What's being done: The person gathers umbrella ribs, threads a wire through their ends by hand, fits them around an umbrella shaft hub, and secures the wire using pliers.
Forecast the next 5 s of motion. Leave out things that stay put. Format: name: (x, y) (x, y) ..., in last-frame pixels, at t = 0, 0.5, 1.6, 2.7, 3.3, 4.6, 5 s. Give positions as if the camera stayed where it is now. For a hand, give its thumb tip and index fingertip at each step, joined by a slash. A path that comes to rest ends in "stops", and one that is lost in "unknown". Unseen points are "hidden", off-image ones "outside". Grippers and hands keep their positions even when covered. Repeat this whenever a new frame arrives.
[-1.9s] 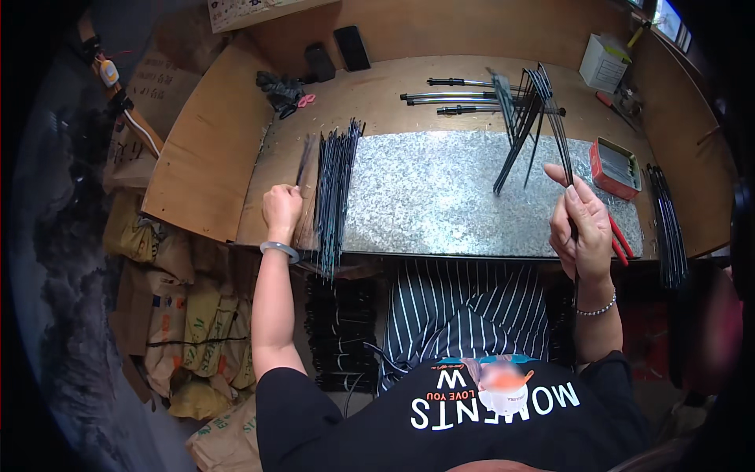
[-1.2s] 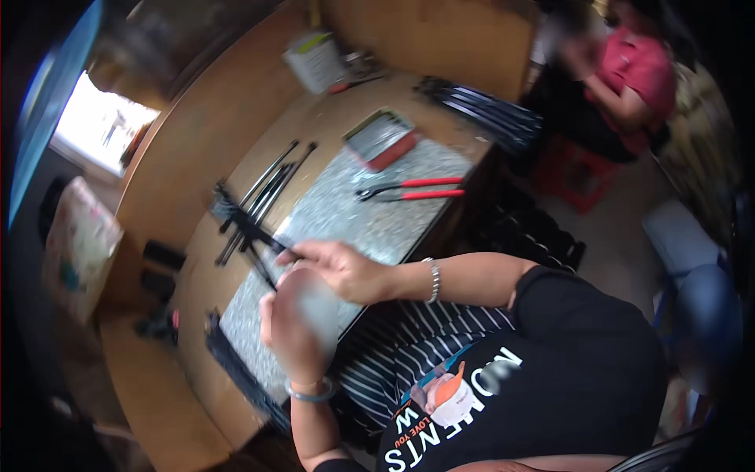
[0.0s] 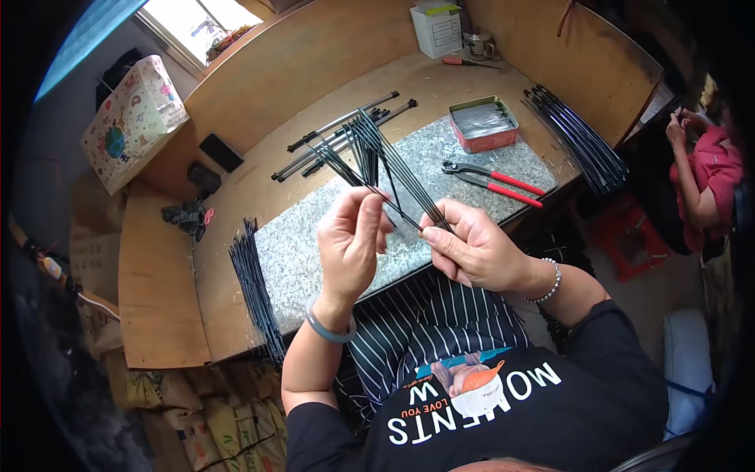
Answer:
bundle of black umbrella ribs: (395, 171) (420, 127) (423, 218) (415, 216) stops
single black umbrella rib: (380, 197) (318, 237) hidden hidden hidden hidden hidden
left hand: (368, 195)/(373, 198) (335, 229)/(349, 251) (416, 195)/(419, 188) (412, 227)/(438, 208) (420, 226)/(448, 208) (423, 224)/(445, 214) (426, 224)/(446, 215)
right hand: (429, 228)/(423, 234) (460, 177)/(455, 187) (464, 263)/(460, 261) (472, 127)/(472, 122) (470, 162)/(467, 158) (449, 215)/(440, 206) (450, 211)/(443, 205)

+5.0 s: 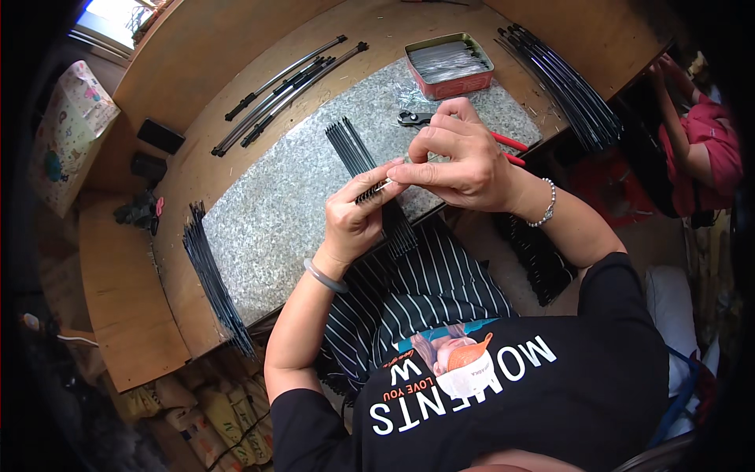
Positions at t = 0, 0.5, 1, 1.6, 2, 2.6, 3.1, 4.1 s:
bundle of black umbrella ribs: (370, 185) (370, 185) (372, 185) (372, 190) (381, 175) (393, 210) (394, 269) (361, 295)
thin silver wire: (392, 178) (389, 180) (377, 190) (363, 201) (362, 208) (425, 232) (404, 337) (320, 391)
left hand: (382, 192)/(406, 181) (385, 192)/(405, 182) (387, 192)/(408, 181) (389, 200)/(402, 187) (406, 213)/(410, 187) (409, 272)/(413, 197) (424, 303)/(413, 253) (370, 339)/(374, 309)
right hand: (410, 179)/(400, 173) (407, 181)/(394, 174) (412, 183)/(384, 180) (405, 195)/(374, 196) (398, 212)/(379, 197) (438, 62)/(444, 61) (449, 109)/(443, 98) (438, 218)/(418, 209)

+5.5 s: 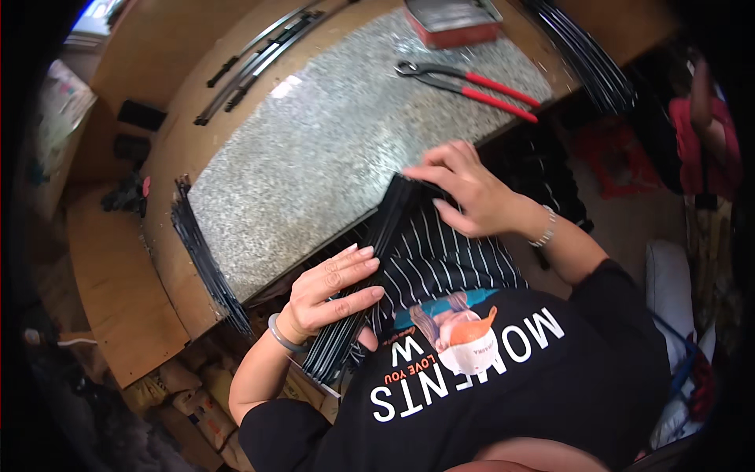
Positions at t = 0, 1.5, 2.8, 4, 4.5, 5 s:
bundle of black umbrella ribs: (368, 271) (385, 191) (340, 198) (335, 199) (340, 193) (343, 199)
umbrella shaft with black hub: (274, 54) (252, 231) (306, 247) (318, 231) (327, 216) (334, 218)
thin silver wire: hidden (349, 114) (246, 193) (296, 148) hidden hidden
left hand: (373, 338)/(377, 288) (194, 199)/(190, 140) (250, 206)/(217, 155) (241, 203)/(260, 148) (264, 185)/(265, 140) (275, 192)/(271, 147)
right hand: (435, 203)/(414, 176) (380, 209)/(366, 209) (335, 231)/(339, 233) (332, 216)/(337, 200) (331, 216)/(341, 181) (344, 201)/(347, 187)

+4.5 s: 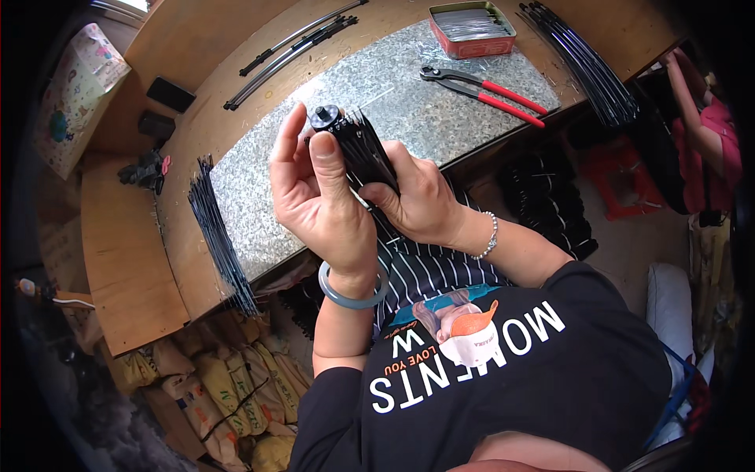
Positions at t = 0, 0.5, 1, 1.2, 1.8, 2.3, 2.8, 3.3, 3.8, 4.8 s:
bundle of black umbrella ribs: (370, 165) (373, 171) (367, 169) (363, 168) (366, 169) (359, 186) (367, 192) (368, 185) (366, 189) (369, 195)
umbrella shaft with black hub: (357, 183) (364, 185) (360, 184) (357, 185) (359, 184) (350, 194) (355, 198) (359, 194) (362, 197) (364, 199)
left hand: (308, 143)/(310, 110) (318, 150)/(316, 116) (311, 149)/(307, 117) (309, 148)/(304, 115) (296, 143)/(319, 106) (312, 168)/(302, 126) (325, 168)/(308, 132) (324, 170)/(316, 129) (307, 182)/(313, 127) (279, 175)/(319, 127)
right hand: (359, 187)/(370, 159) (372, 176)/(375, 166) (366, 176)/(379, 167) (366, 177)/(379, 169) (363, 176)/(372, 167) (371, 195)/(378, 156) (370, 190)/(374, 166) (371, 182)/(375, 162) (370, 187)/(370, 170) (366, 195)/(370, 183)

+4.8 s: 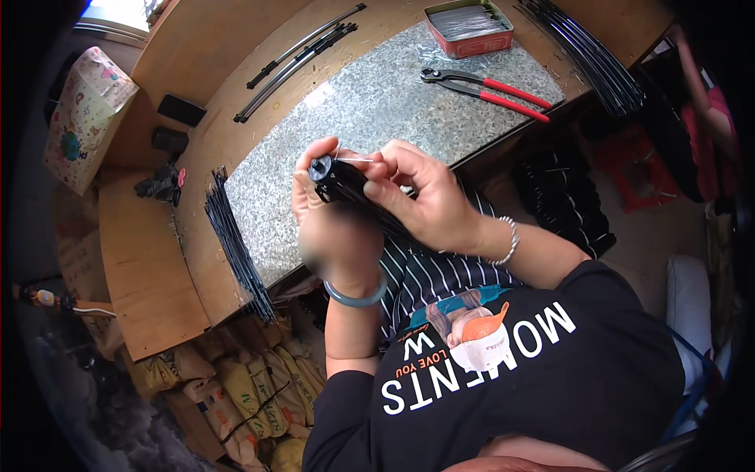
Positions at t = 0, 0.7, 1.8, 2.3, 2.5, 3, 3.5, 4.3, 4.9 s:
bundle of black umbrella ribs: (368, 203) (356, 239) (330, 219) (329, 221) (336, 237) (336, 238) (338, 228) (314, 232) (442, 33)
umbrella shaft with black hub: (363, 206) (353, 237) (330, 219) (329, 221) (336, 237) (336, 238) (338, 228) (314, 232) (444, 18)
red-handled pliers: (484, 90) (484, 90) (455, 135) (427, 152) (447, 228) (442, 213) (429, 201) (457, 104) (496, 72)
thin silver wire: (353, 159) (375, 225) (320, 169) (316, 182) (334, 208) (333, 216) (328, 207) hidden hidden
left hand: (280, 188)/(315, 140) (383, 202)/(352, 166) (327, 170)/(327, 157) (330, 175)/(330, 161) (340, 191)/(335, 173) (350, 200)/(341, 178) (348, 188)/(344, 172) (281, 191)/(277, 148) (467, 336)/(449, 190)
right hand: (366, 203)/(371, 190) (374, 256)/(373, 177) (491, 148)/(492, 125) (473, 168)/(470, 136) (483, 233)/(470, 200) (488, 257)/(463, 207) (472, 226)/(433, 183) (486, 132)/(491, 108) (414, 67)/(394, 70)

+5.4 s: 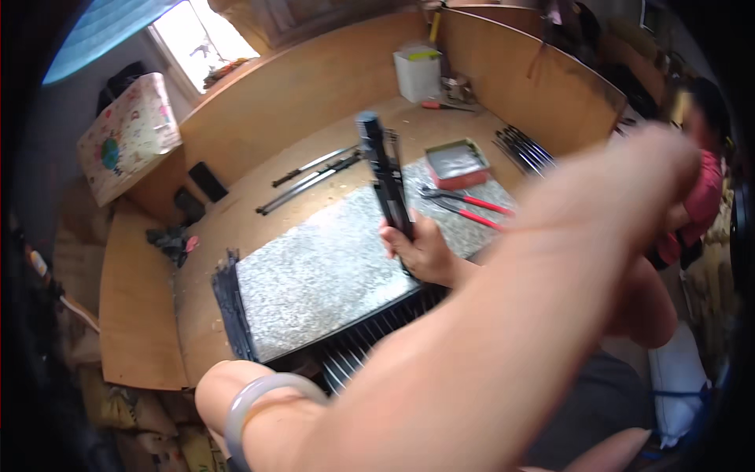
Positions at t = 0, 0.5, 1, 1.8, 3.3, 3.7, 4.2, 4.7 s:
bundle of black umbrella ribs: (392, 201) (383, 202) (365, 220) (380, 227) (365, 246) (371, 255) (369, 253) (360, 241)
umbrella shaft with black hub: (387, 189) (377, 189) (351, 202) (362, 193) (335, 219) (335, 232) (339, 226) (329, 215)
thin silver wire: hidden hidden hidden (334, 204) (315, 239) (317, 252) (318, 249) (309, 238)
left hand: outside/(210, 191) (387, 243)/(366, 216) (377, 219)/(344, 193) (375, 199)/(355, 163) (351, 234)/(319, 213) (357, 248)/(322, 223) (358, 237)/(330, 222) (350, 223)/(315, 213)
right hand: (381, 233)/(380, 234) (374, 238)/(370, 227) (377, 243)/(387, 202) (389, 232)/(388, 180) (379, 251)/(383, 237) (378, 261)/(373, 235) (379, 256)/(373, 234) (375, 248)/(366, 223)

